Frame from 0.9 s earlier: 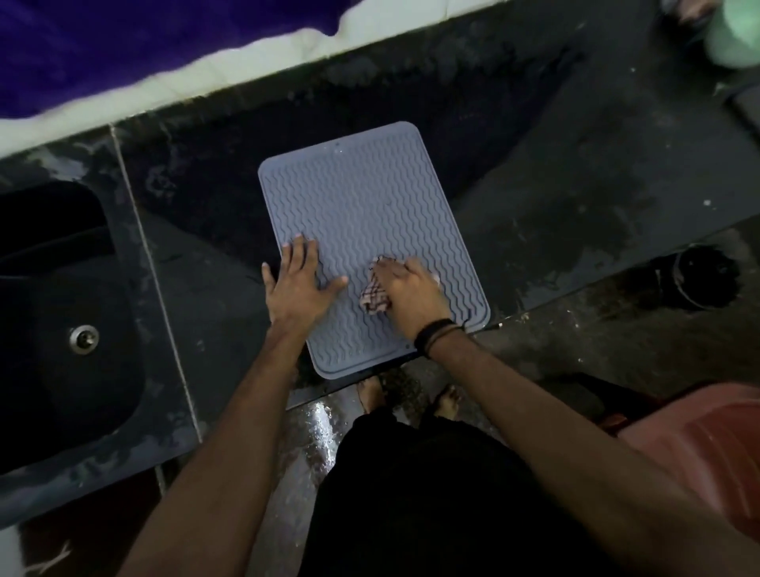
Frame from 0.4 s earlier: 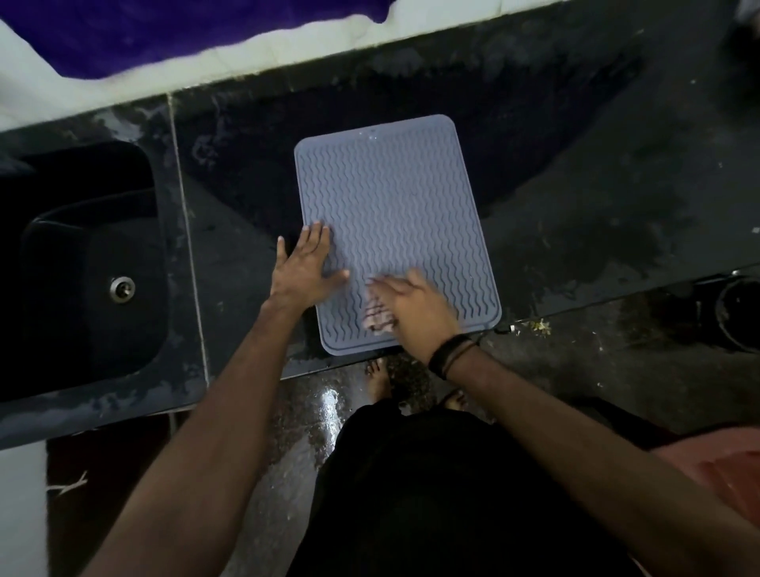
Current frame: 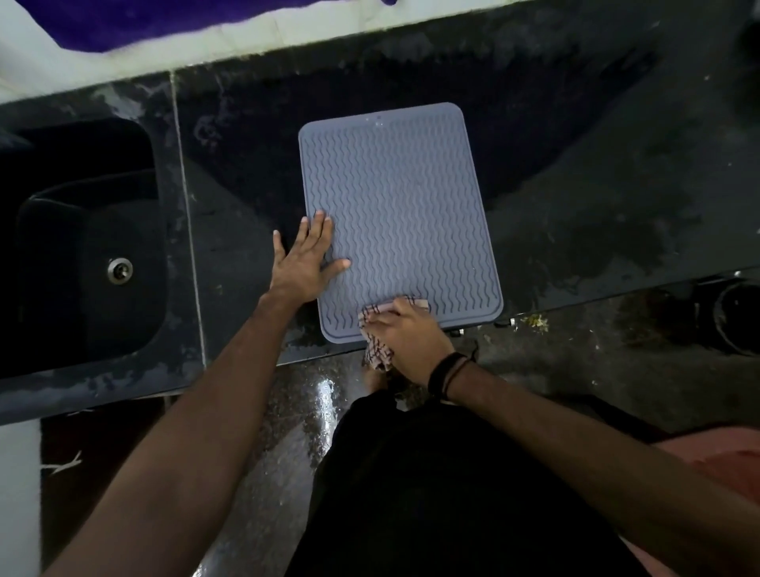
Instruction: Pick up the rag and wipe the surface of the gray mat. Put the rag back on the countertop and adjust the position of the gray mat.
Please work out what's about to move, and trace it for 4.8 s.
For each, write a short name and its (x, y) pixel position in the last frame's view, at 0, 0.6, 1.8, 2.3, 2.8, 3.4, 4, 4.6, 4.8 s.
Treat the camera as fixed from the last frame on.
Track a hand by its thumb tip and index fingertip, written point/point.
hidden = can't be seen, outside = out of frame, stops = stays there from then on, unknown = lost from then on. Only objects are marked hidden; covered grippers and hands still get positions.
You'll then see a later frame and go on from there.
checkered rag: (382, 331) (386, 321) (386, 273) (362, 147) (372, 143) (439, 119) (302, 93) (223, 94) (225, 95)
left hand: (346, 260)/(326, 218) (340, 256)/(326, 219) (336, 254)/(319, 221) (349, 219)/(319, 182) (350, 218)/(319, 182) (342, 215)/(312, 180) (258, 198)/(223, 169) (208, 199)/(182, 177) (220, 189)/(203, 175)
right hand: (393, 343)/(367, 325) (399, 324)/(371, 295) (390, 281)/(378, 249) (376, 145)/(364, 123) (380, 134)/(380, 125) (441, 104)/(447, 97) (286, 78)/(298, 73) (233, 124)/(204, 87) (257, 109)/(256, 66)

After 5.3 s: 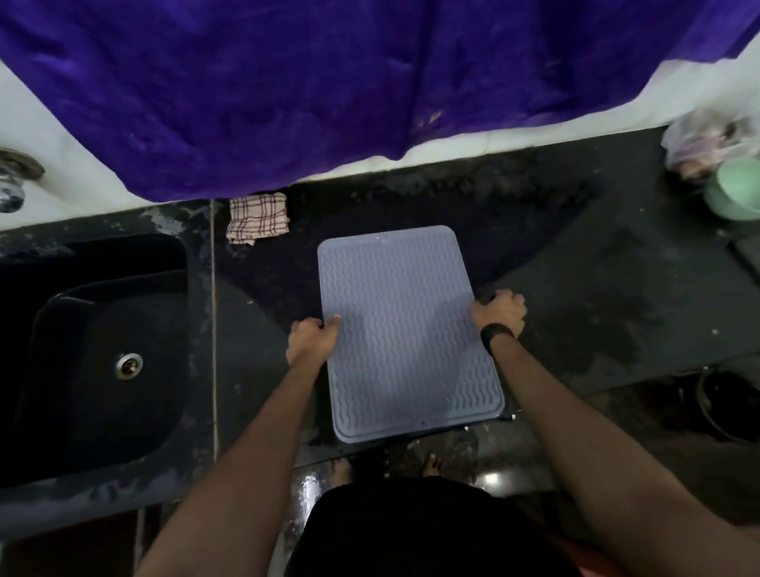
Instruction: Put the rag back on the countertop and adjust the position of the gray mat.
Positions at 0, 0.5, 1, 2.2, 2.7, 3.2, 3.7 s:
gray ribbed silicone mat: (403, 326) (403, 327) (378, 305) (281, 341) (294, 337) (295, 341) (294, 344)
left hand: (336, 316)/(322, 329) (348, 334)/(333, 338) (295, 304)/(310, 296) (195, 354)/(200, 342) (209, 356)/(215, 353) (215, 380)/(217, 385) (230, 394)/(207, 374)
right hand: (477, 304)/(500, 299) (462, 315)/(471, 311) (441, 260)/(426, 239) (359, 309)/(350, 294) (365, 316)/(364, 299) (366, 337)/(372, 321) (354, 349)/(361, 321)

